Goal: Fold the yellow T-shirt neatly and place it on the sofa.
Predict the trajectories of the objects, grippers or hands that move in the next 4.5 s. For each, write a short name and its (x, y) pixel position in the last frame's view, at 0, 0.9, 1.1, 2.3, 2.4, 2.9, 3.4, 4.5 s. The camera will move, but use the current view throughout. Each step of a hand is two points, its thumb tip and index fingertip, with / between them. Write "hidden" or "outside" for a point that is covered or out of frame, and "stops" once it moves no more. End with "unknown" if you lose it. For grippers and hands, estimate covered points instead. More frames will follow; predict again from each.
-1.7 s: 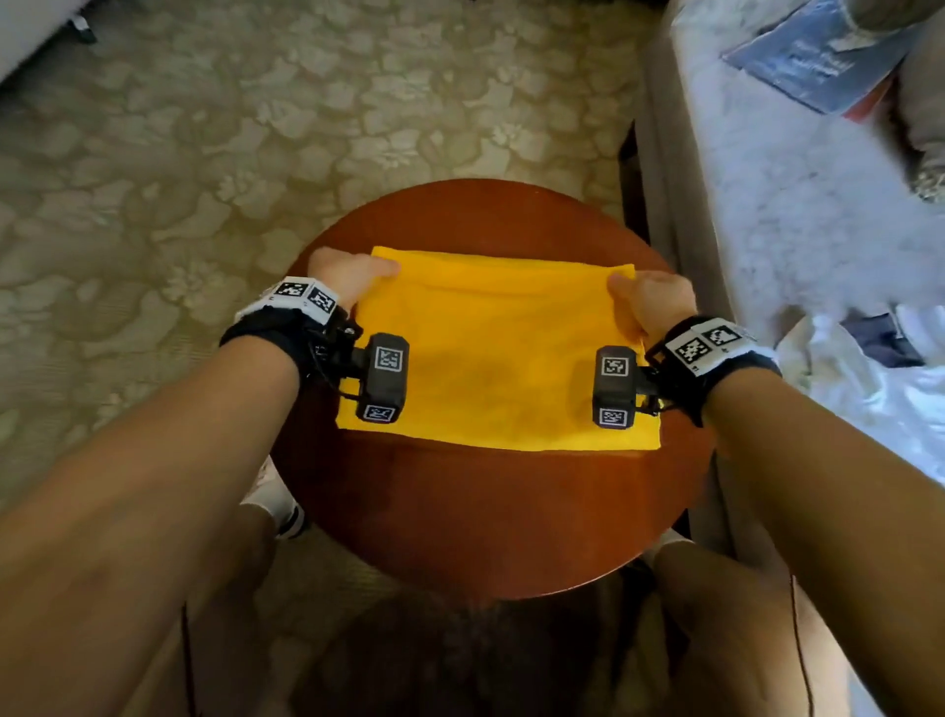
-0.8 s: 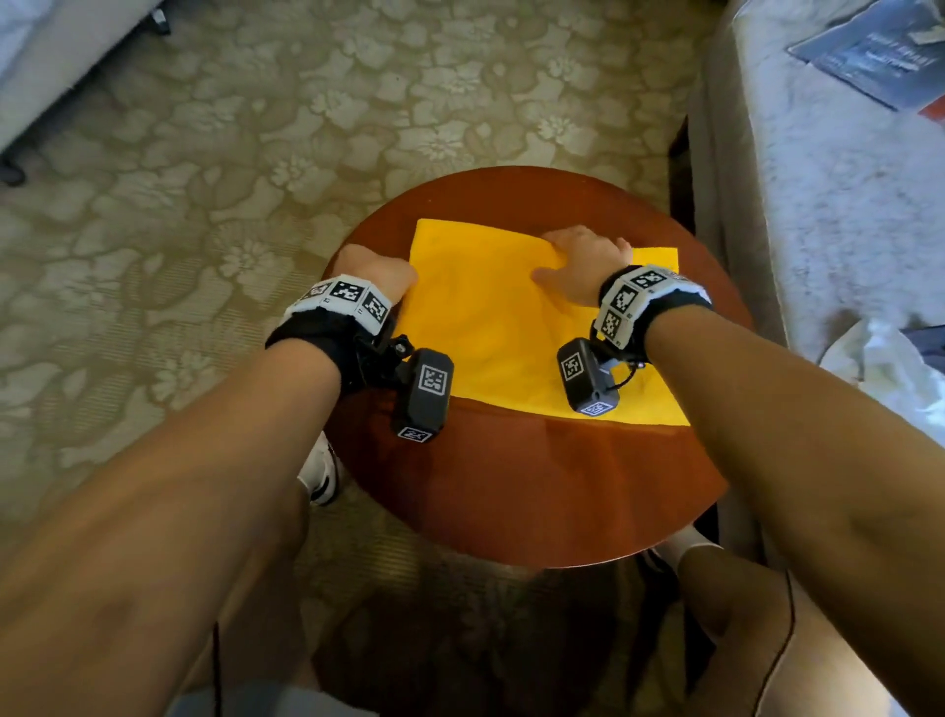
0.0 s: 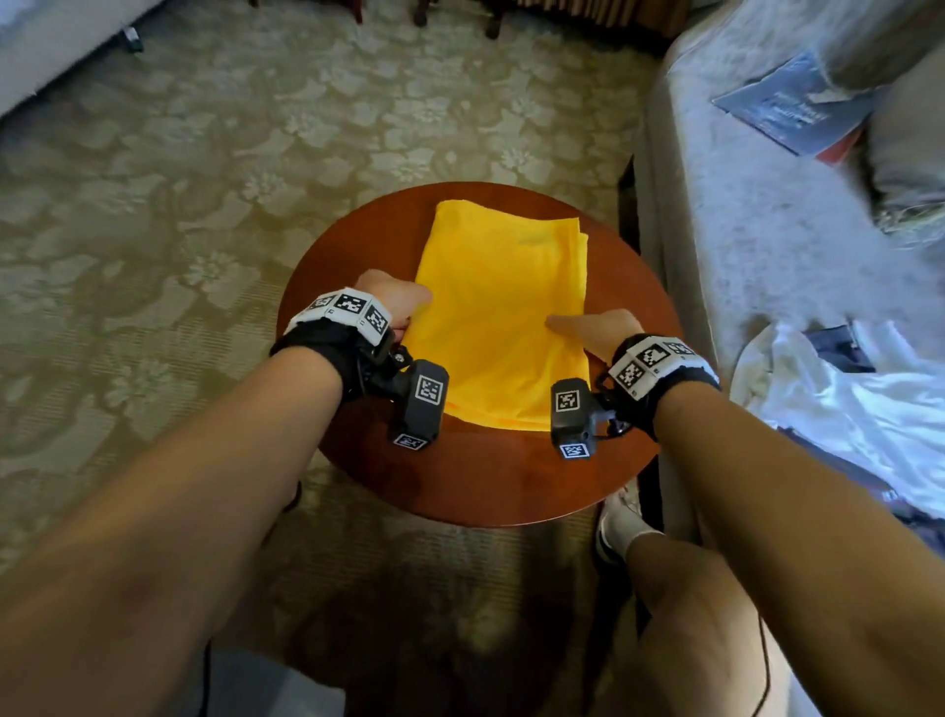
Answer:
yellow T-shirt: (499, 315) (501, 312) (502, 320) (498, 343) (495, 341) (514, 370) (741, 419) outside
left hand: (437, 302)/(423, 314) (442, 291)/(441, 251) (431, 297)/(435, 273) (431, 287)/(416, 289) (431, 300)/(395, 293) (480, 392)/(424, 366) (840, 495)/(744, 430) unknown
right hand: (550, 317)/(590, 330) (573, 318)/(569, 259) (586, 315)/(584, 265) (553, 292)/(570, 303) (549, 301)/(574, 312) (564, 412)/(598, 412) (913, 577)/(880, 550) unknown

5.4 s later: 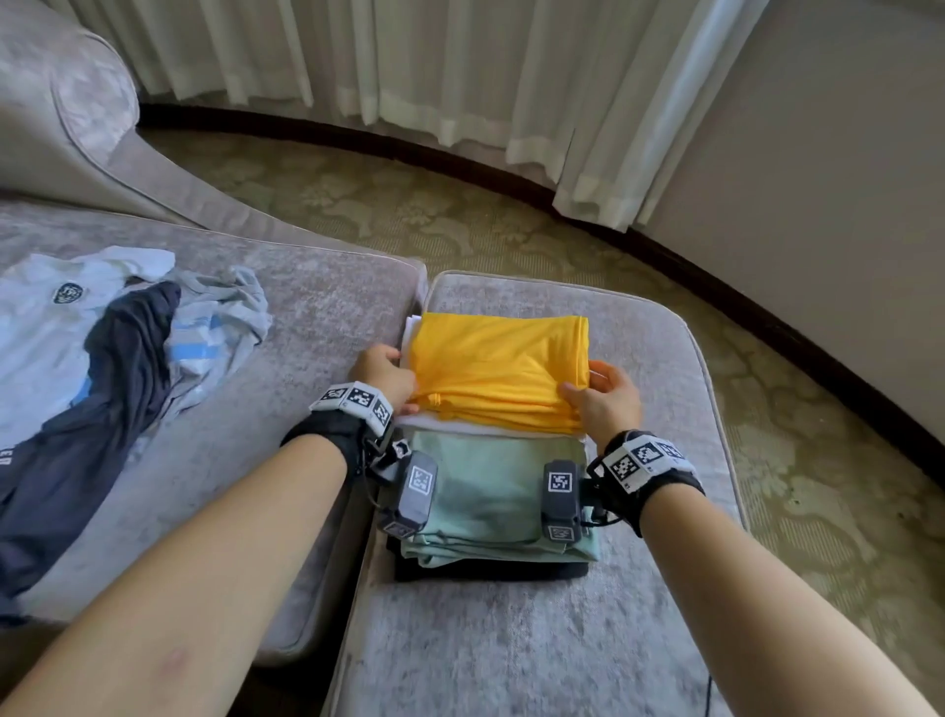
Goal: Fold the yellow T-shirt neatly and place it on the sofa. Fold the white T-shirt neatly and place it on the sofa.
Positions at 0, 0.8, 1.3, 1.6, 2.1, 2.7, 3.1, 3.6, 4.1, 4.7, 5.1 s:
yellow T-shirt: (499, 370) (505, 360) (551, 340) (551, 340) hidden hidden hidden hidden hidden hidden hidden
white T-shirt with chest logo: (47, 328) (47, 328) (47, 328) (47, 328) (58, 367) outside outside outside outside outside outside
left hand: (411, 385)/(413, 360) (347, 381)/(352, 382) outside outside outside outside unknown
right hand: (559, 385)/(582, 366) (550, 368)/(588, 342) (231, 356)/(263, 346) (82, 416)/(116, 415) (13, 391)/(69, 395) outside outside unknown

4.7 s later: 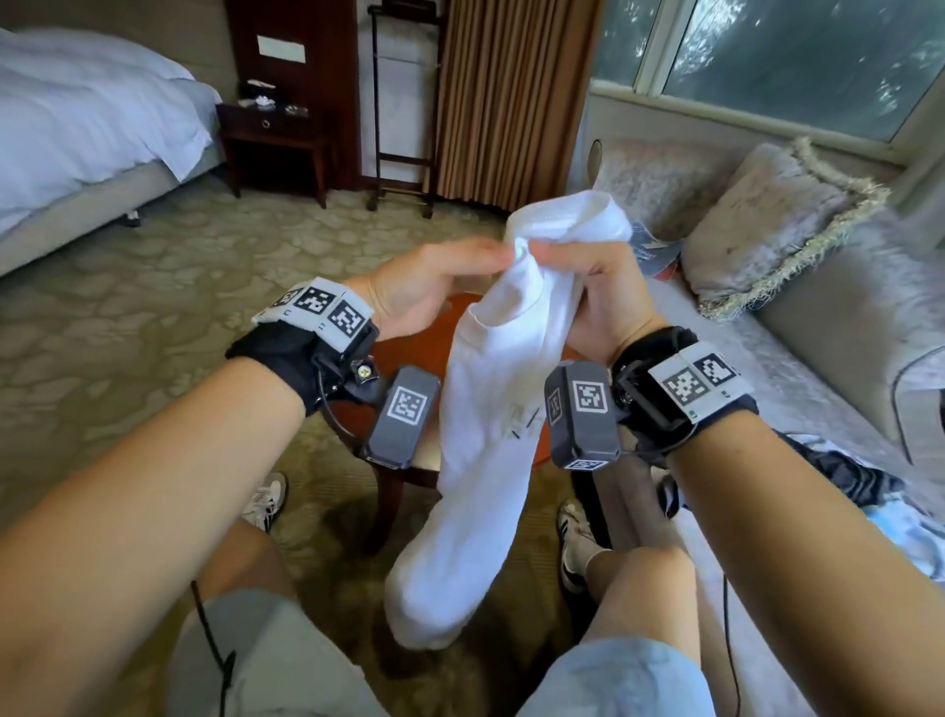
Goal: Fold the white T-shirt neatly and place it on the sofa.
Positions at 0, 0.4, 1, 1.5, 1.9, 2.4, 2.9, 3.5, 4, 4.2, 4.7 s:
white T-shirt with chest logo: (495, 407) (486, 452) (455, 414) (449, 427) (453, 443) (455, 442) (458, 428) (441, 420) (455, 418) (457, 416) (452, 411)
left hand: (518, 265)/(525, 260) (438, 357)/(448, 322) (362, 284)/(367, 291) (356, 295)/(358, 305) (382, 315)/(377, 315) (413, 314)/(406, 301) (430, 310)/(406, 289) (351, 294)/(350, 309) (319, 328)/(317, 349) (316, 344)/(309, 355) (375, 270)/(370, 267)
right hand: (523, 258)/(508, 259) (577, 252)/(556, 253) (560, 310)/(570, 318) (542, 320)/(542, 320) (530, 343)/(527, 343) (495, 332)/(497, 319) (493, 317)/(498, 303) (429, 302)/(437, 290) (372, 326)/(385, 308) (375, 327)/(386, 308) (411, 286)/(408, 292)

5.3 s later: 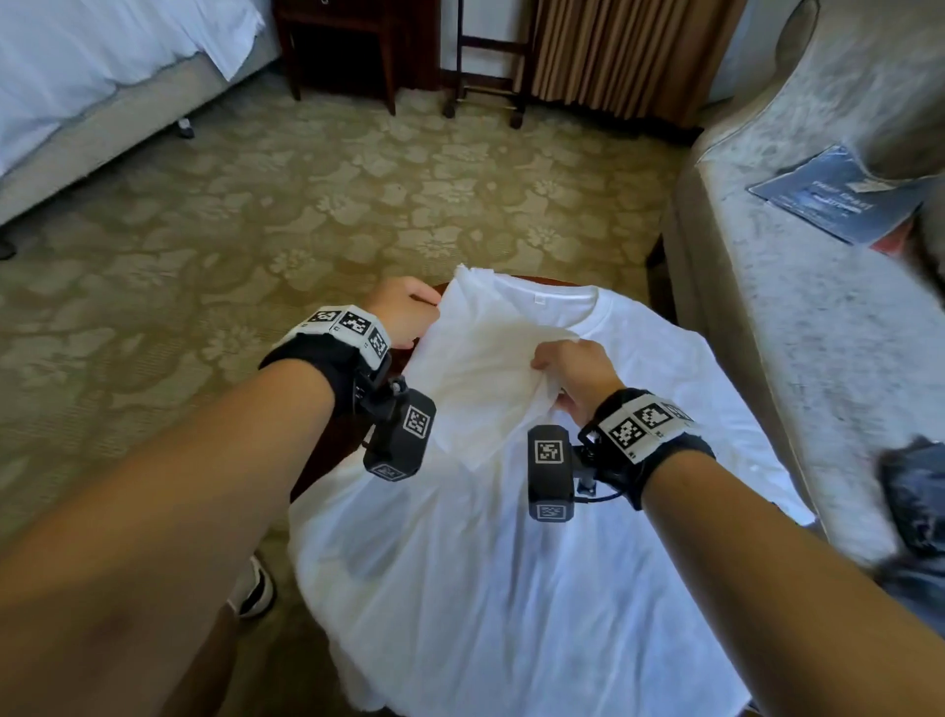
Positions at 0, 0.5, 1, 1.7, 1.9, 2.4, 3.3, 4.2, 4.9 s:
white T-shirt with chest logo: (532, 503) (528, 493) (524, 489) (545, 511) (547, 530) (555, 540) (525, 566) (566, 560) (570, 587)
left hand: (439, 307)/(445, 298) (447, 294)/(457, 285) (435, 278)/(437, 269) (417, 398)/(399, 415) (376, 457)/(358, 498) (320, 577)/(320, 544) (329, 658)/(309, 675) outside (410, 665)/outside
right hand: (532, 367)/(530, 360) (544, 371)/(539, 360) (584, 341)/(591, 323) (541, 420)/(539, 397) (495, 487)/(487, 467) (426, 514)/(438, 462) (482, 461)/(491, 450) (551, 451)/(563, 459) (548, 588)/(547, 611)

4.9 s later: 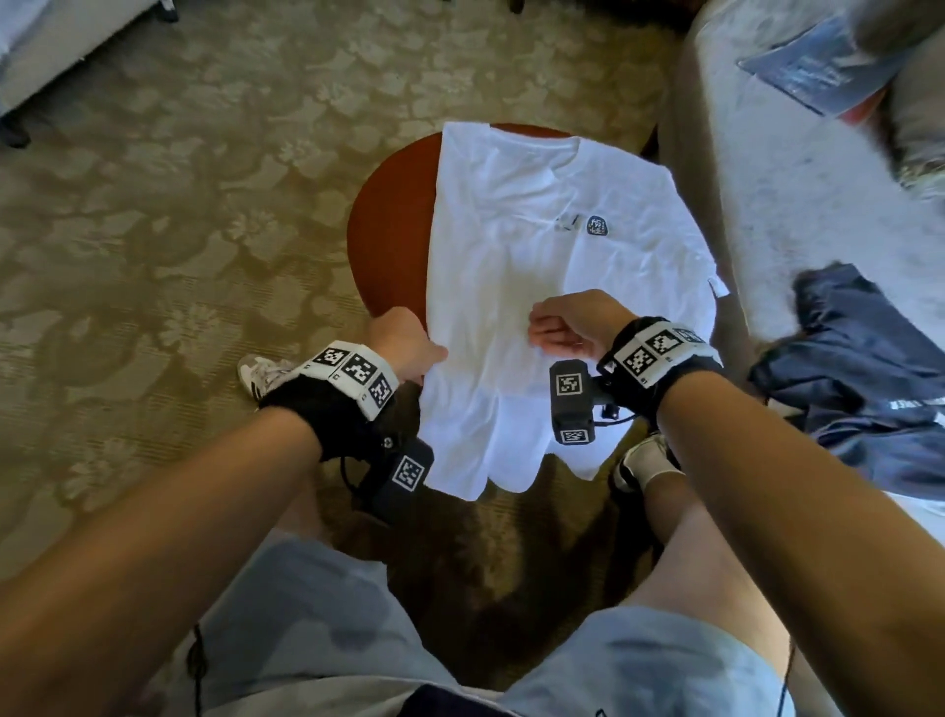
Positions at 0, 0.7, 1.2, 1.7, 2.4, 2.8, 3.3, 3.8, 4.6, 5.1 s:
white T-shirt with chest logo: (546, 296) (543, 303) (537, 299) (544, 304) (506, 311) (509, 318) (505, 321) (513, 322) (509, 277) (508, 278)
left hand: (442, 349)/(424, 365) (517, 239)/(492, 219) (536, 233)/(510, 196) (640, 170)/(631, 174) (568, 145)/(554, 171) (577, 195)/(538, 164) (526, 174)/(524, 184) (524, 167)/(512, 180) (548, 302)/(550, 306) (538, 320)/(543, 319)
right hand: (532, 308)/(532, 321) (656, 285)/(644, 285) (692, 265)/(669, 285) (709, 173)/(681, 191) (531, 180)/(511, 188) (606, 176)/(616, 173) (596, 152)/(607, 146) (634, 141)/(647, 148) (678, 339)/(675, 332) (621, 364)/(629, 389)

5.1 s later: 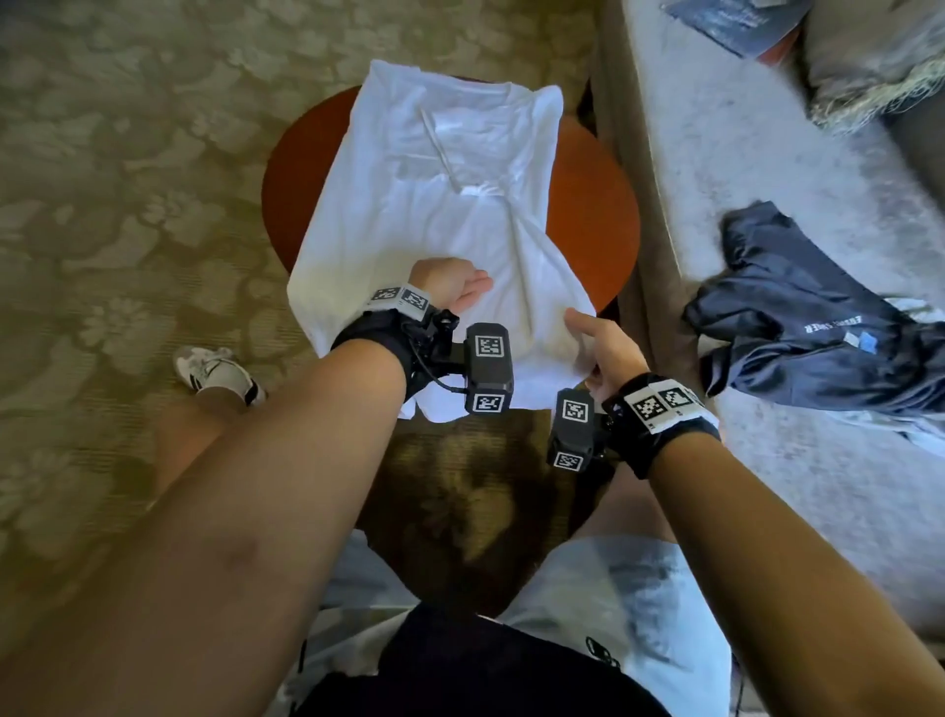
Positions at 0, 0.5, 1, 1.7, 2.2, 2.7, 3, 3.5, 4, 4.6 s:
white T-shirt with chest logo: (440, 237) (443, 234) (435, 236) (434, 246) (436, 242) (435, 242) (442, 243) (442, 243) (441, 260) (456, 223)
left hand: (469, 274)/(476, 274) (518, 266)/(515, 270) (515, 297)/(505, 303) (480, 330)/(494, 311) (502, 333)/(491, 333) (496, 302)/(501, 296) (413, 235)/(424, 242) (360, 218)/(364, 229) (379, 116)/(365, 130) (374, 61)/(373, 43)
right hand: (553, 311)/(567, 337) (585, 339)/(596, 323) (526, 349)/(508, 341) (512, 375)/(521, 364) (496, 398)/(505, 405) (506, 397)/(515, 395) (575, 297)/(576, 283) (499, 222)/(501, 232) (538, 138)/(568, 138) (555, 57)/(548, 59)

